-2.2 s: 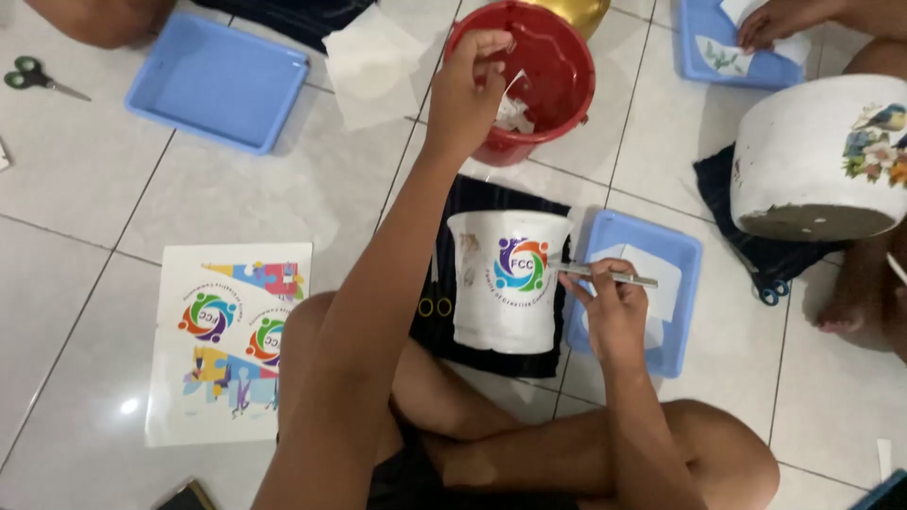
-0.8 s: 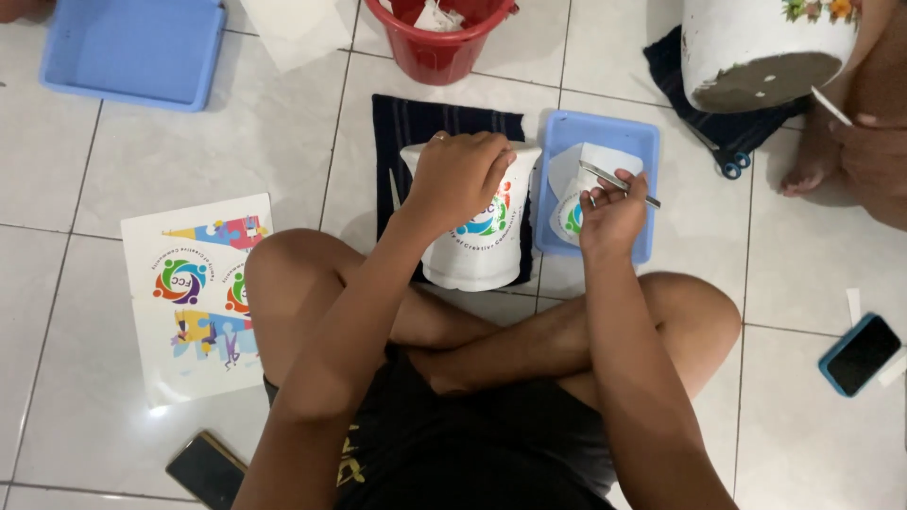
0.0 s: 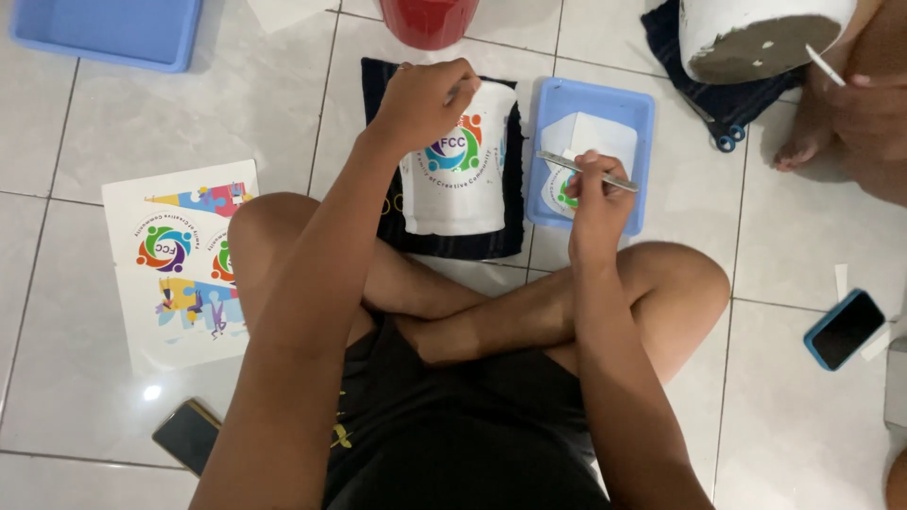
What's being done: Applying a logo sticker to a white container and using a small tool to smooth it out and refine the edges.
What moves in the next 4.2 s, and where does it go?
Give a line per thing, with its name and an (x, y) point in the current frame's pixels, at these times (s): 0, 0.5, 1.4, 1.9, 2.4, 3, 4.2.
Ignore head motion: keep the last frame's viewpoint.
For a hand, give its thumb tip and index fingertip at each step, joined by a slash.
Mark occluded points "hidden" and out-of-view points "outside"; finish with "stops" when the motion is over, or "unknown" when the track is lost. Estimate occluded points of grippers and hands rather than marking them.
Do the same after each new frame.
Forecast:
white pot with FCC logo: (456, 159) (451, 167) (472, 196) (465, 185) (465, 184) (449, 155) (450, 157)
slim metal craft knife: (588, 171) (579, 161) (624, 168) (609, 162) (600, 162) (549, 157) (531, 147)
left hand: (467, 84)/(469, 88) (453, 97)/(454, 100) (509, 162)/(500, 155) (492, 183)/(496, 114) (491, 182)/(495, 105) (460, 138)/(460, 72) (464, 146)/(462, 73)
right hand: (590, 163)/(585, 165) (591, 150)/(574, 157) (623, 161)/(623, 157) (609, 158)/(607, 150) (598, 158)/(597, 150) (551, 149)/(542, 154) (531, 137)/(524, 145)

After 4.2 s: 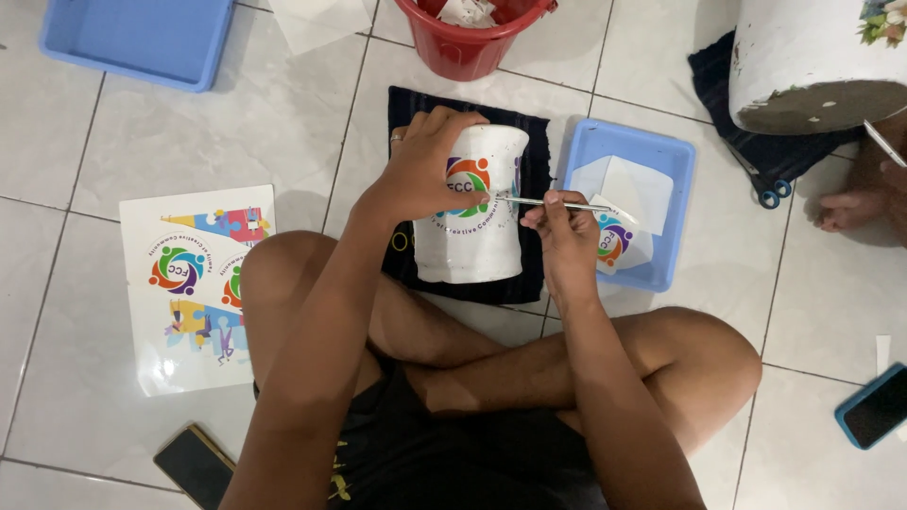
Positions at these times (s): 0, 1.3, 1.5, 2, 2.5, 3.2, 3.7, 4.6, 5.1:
white pot with FCC logo: (466, 204) (464, 207) (465, 208) (461, 206) (458, 209) (461, 205) (464, 203) (457, 220) (457, 220)
left hand: (481, 200)/(483, 123) (476, 179)/(482, 127) (476, 179)/(482, 129) (484, 174)/(472, 133) (488, 154)/(464, 147) (490, 120)/(472, 109) (466, 104)/(472, 111) outside outside/(461, 0)
right hand: (554, 193)/(546, 200) (564, 186)/(551, 193) (563, 184)/(549, 187) (573, 184)/(551, 181) (576, 186)/(548, 184) (574, 186)/(548, 182) (575, 182)/(549, 179) (574, 174)/(547, 184) (584, 177)/(552, 190)

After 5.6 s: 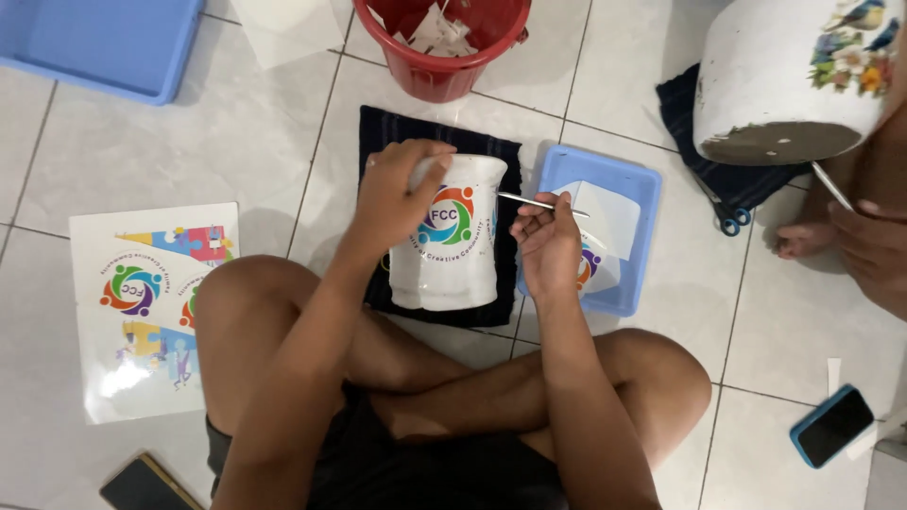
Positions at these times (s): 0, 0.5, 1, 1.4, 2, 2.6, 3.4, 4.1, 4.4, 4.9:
white pot with FCC logo: (444, 231) (452, 256) (451, 268) (450, 266) (451, 221) (445, 224) (458, 233) (464, 238) (467, 236) (452, 231)
slim metal craft knife: (544, 204) (564, 229) (557, 241) (561, 242) (560, 228) (553, 207) (548, 200) (589, 203) (599, 205) (586, 206)
left hand: (447, 165)/(451, 156) (458, 223)/(474, 204) (464, 253)/(478, 233) (461, 254)/(473, 236) (480, 191)/(461, 155) (467, 164)/(453, 156) (455, 179)/(469, 152) (476, 176)/(492, 157) (485, 192)/(498, 159) (429, 197)/(441, 160)
right hand: (571, 194)/(542, 199) (588, 211)/(569, 226) (579, 222)/(557, 239) (582, 222)/(561, 237) (582, 219)/(563, 224) (570, 201)/(554, 202) (544, 187)/(543, 197) (604, 186)/(587, 207) (619, 196)/(602, 211) (605, 197)/(593, 210)

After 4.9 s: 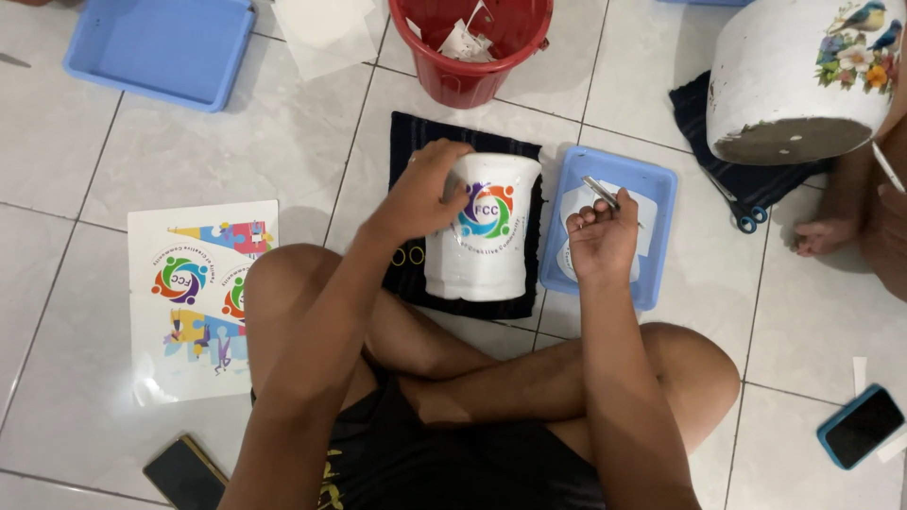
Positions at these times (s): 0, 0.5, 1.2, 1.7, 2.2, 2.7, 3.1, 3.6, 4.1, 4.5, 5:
white pot with FCC logo: (480, 227) (497, 259) (469, 262) (470, 278) (487, 273) (494, 261) (498, 258) (497, 260) (493, 260) stops
slim metal craft knife: (609, 200) (648, 224) (576, 248) (629, 259) (648, 248) (640, 236) (583, 242) (566, 239) stops
left hand: (463, 189)/(475, 155) (486, 249)/(513, 219) (425, 230)/(440, 215) (452, 251)/(461, 237) (480, 227)/(509, 209) (502, 222)/(523, 205) (492, 218)/(511, 199) (490, 223)/(508, 206) (493, 234)/(506, 209) (486, 238)/(494, 209) (482, 239)/(490, 210)
right hand: (628, 190)/(616, 204) (657, 205)/(648, 208) (544, 240)/(561, 236) (650, 266)/(617, 229) (650, 242)/(641, 222) (643, 222)/(632, 224) (562, 229)/(567, 236) (548, 233)/(553, 233) (540, 235)/(544, 232) (541, 234)/(545, 233) (546, 230)/(547, 232)

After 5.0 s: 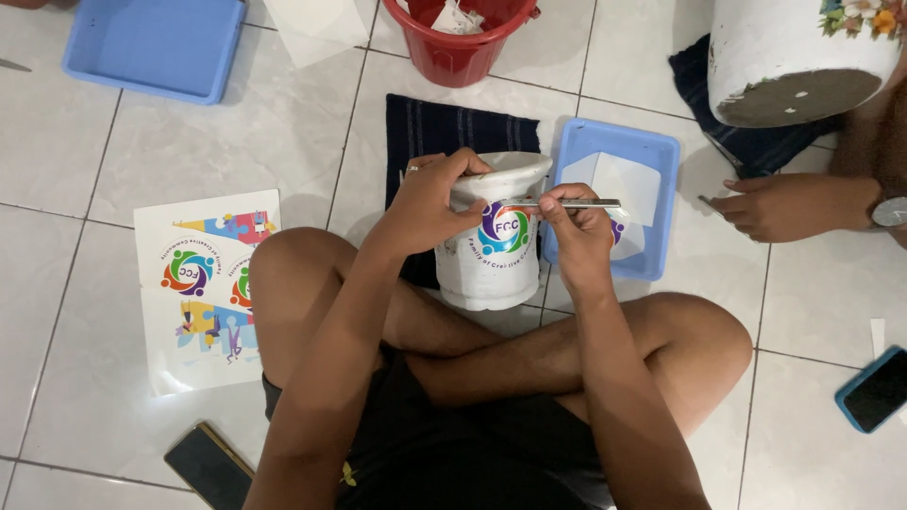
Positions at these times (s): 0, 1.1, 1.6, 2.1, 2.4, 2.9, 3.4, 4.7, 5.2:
right hand: (545, 197)/(547, 200) (555, 194)/(552, 199) (555, 192)/(550, 197) (553, 195)/(547, 200) (550, 194)/(546, 199) (558, 190)/(556, 194) (555, 194)/(553, 200) (556, 186)/(553, 192) (562, 183)/(556, 191)

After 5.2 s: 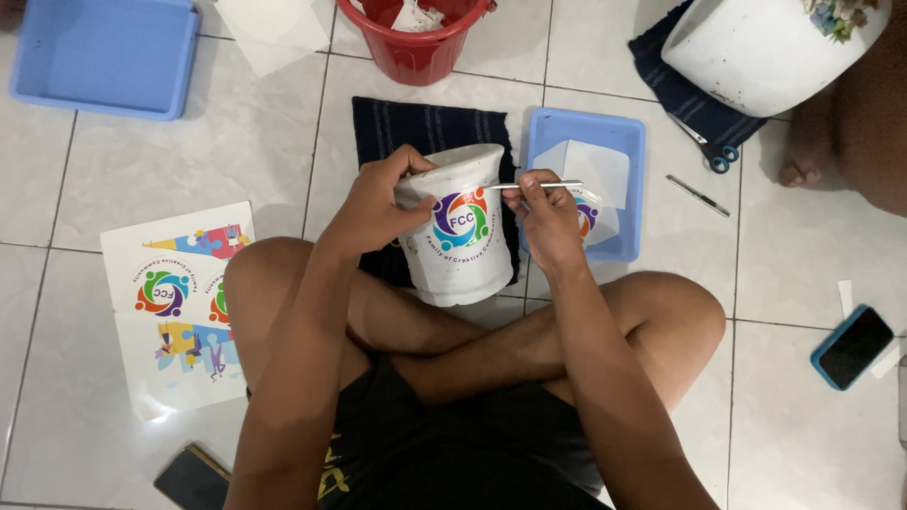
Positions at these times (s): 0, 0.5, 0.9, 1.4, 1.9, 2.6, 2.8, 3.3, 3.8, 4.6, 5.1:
white pot with FCC logo: (453, 224) (453, 225) (451, 224) (457, 226) (468, 225) (482, 228) (486, 227) (466, 208) stops
slim metal craft knife: (533, 186) (535, 190) (535, 190) (537, 187) (540, 188) (530, 192) (521, 198) (480, 263) (581, 182) stops
left hand: (432, 204)/(434, 180) (432, 203)/(433, 179) (431, 203)/(432, 178) (433, 204)/(435, 181) (453, 204)/(457, 178) (458, 200)/(483, 177) (461, 191)/(485, 178) (464, 147)/(463, 144) (460, 175)/(467, 127) (394, 137)/(402, 126) (458, 183)/(465, 185)
right hand: (528, 174)/(523, 183) (528, 181)/(524, 187) (531, 181)/(527, 189) (534, 177)/(531, 183) (531, 176)/(529, 186) (500, 191)/(511, 191) (493, 198)/(501, 194) (459, 257)/(462, 255) (588, 174)/(569, 161) (592, 174)/(574, 160) (592, 176)/(577, 158)

